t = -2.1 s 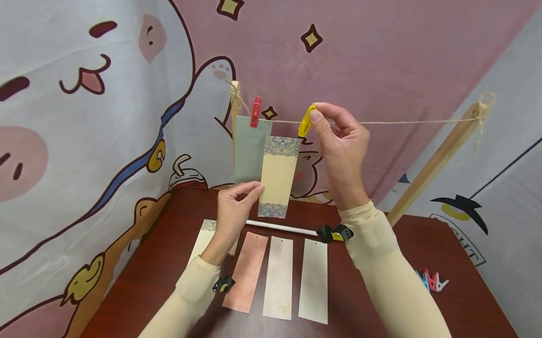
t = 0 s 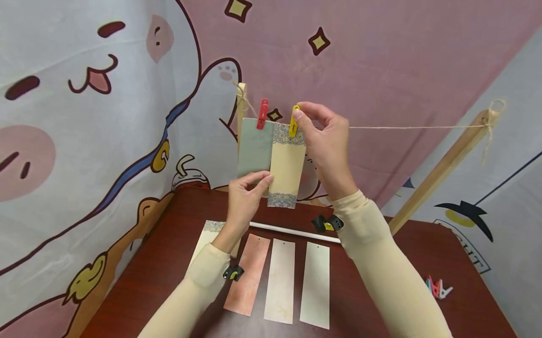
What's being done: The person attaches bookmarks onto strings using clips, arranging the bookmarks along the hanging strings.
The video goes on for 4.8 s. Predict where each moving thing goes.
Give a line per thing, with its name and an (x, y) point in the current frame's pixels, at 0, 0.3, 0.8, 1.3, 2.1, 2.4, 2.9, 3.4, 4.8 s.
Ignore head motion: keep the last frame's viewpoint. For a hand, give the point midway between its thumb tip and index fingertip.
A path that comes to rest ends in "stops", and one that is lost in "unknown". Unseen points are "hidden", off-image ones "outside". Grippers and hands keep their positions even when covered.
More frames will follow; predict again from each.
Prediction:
cream bookmark with patterned ends: (207, 238) (207, 238) (207, 238) (207, 238) (207, 238) (207, 238) (207, 238) (207, 238) (211, 254)
left hand: (278, 175) (276, 177) (256, 196) (237, 210) (220, 226) (215, 228) (213, 236) (208, 242) (203, 259)
right hand: (302, 108) (303, 109) (310, 117) (322, 134) (344, 167) (350, 177) (362, 193) (367, 209) (389, 238)

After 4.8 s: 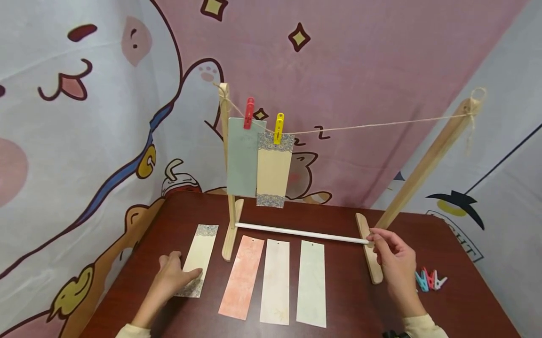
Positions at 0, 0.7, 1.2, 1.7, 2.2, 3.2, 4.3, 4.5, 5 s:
cream bookmark with patterned ends: (197, 260) (200, 257) (201, 258) (197, 257) (196, 248) (209, 245) stops
left hand: (195, 263) (195, 267) (194, 270) (188, 268) (183, 261) (189, 260) (191, 258) (192, 258) (200, 256)
right hand: (380, 233) (385, 238) (388, 242) (384, 252) (390, 261) (407, 277) (406, 280) stops

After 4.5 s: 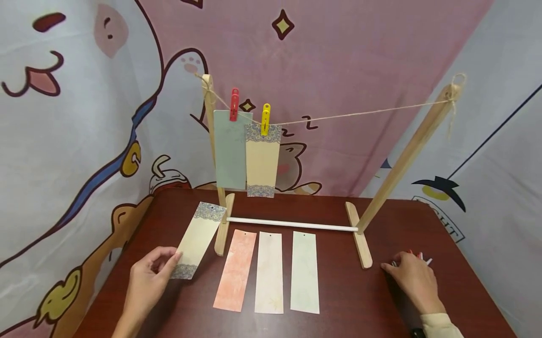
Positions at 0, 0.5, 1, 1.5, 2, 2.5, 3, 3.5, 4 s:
cream bookmark with patterned ends: (196, 241) (203, 238) (210, 235) (222, 234) (226, 228) (232, 222) (240, 218) (251, 216) (263, 211)
gray clip: (394, 263) (392, 264) (387, 257) (377, 250) (367, 242) (359, 226) (351, 205) (343, 193) (338, 182)
left hand: (184, 255) (191, 252) (200, 250) (211, 248) (215, 242) (221, 237) (229, 232) (240, 229) (250, 224)
right hand: (394, 266) (394, 267) (390, 255) (380, 244) (374, 233) (369, 216) (362, 198) (357, 186) (350, 174)

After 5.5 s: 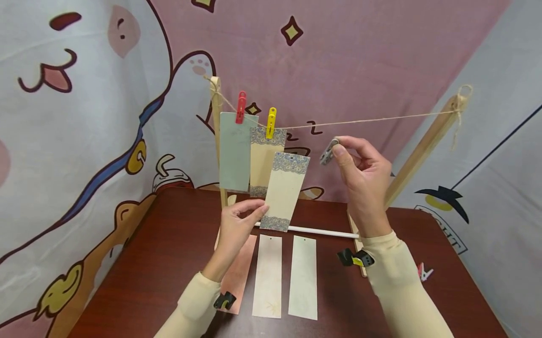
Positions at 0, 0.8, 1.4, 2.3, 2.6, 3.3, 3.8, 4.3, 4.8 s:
cream bookmark with patterned ends: (284, 192) (289, 184) (292, 180) (294, 175) (293, 173) (290, 171) (296, 170) stops
gray clip: (328, 152) (317, 133) (315, 118) (307, 126) (306, 126) stops
left hand: (273, 206) (280, 198) (283, 194) (286, 190) (284, 187) (282, 186) (264, 205) (238, 228) (228, 242)
right hand: (342, 144) (331, 120) (327, 103) (315, 110) (314, 111) (310, 115) (312, 117) (324, 132) (335, 152)

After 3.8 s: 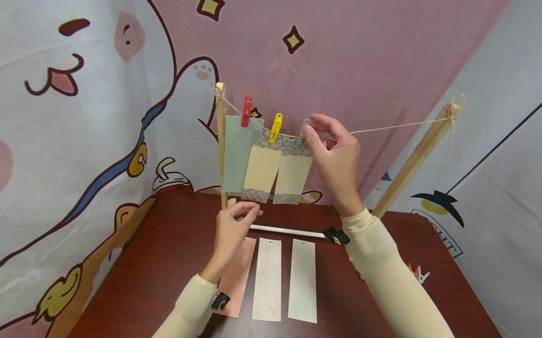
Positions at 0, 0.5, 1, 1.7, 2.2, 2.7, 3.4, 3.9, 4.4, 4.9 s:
salmon pink bookmark: (237, 277) (237, 277) (237, 277) (237, 277) (237, 277) (237, 277) (237, 277) (244, 271) (243, 270) (239, 264)
left hand: (265, 208) (239, 231) (228, 245) (232, 264) (231, 269) (233, 272) (236, 279) (237, 282) (231, 277) (226, 270)
right hand: (313, 123) (325, 137) (335, 156) (353, 176) (361, 190) (367, 205) (384, 225) (387, 242) (392, 253) (400, 258)

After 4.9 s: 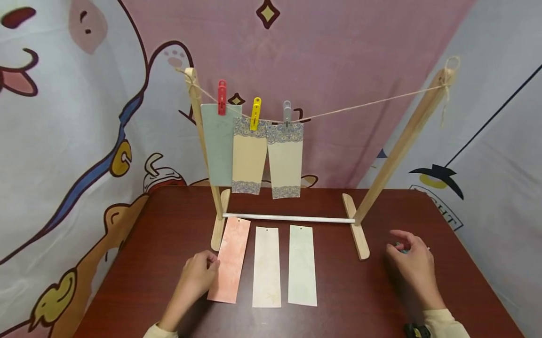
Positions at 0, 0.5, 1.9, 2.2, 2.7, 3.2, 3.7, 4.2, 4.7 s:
salmon pink bookmark: (229, 259) (228, 252) (239, 257) (246, 259) (255, 254) (268, 248) (282, 244) (286, 239) (297, 232)
light blue clip: (404, 251) (403, 249) (404, 249) (406, 246) (405, 242) (397, 236) (394, 222) (378, 220) (371, 203)
left hand: (223, 262) (221, 258) (231, 263) (238, 263) (247, 261) (259, 256) (272, 252) (277, 249) (286, 242)
right hand: (398, 239) (404, 246) (408, 246) (410, 241) (409, 239) (404, 231) (401, 220) (392, 213) (387, 196)

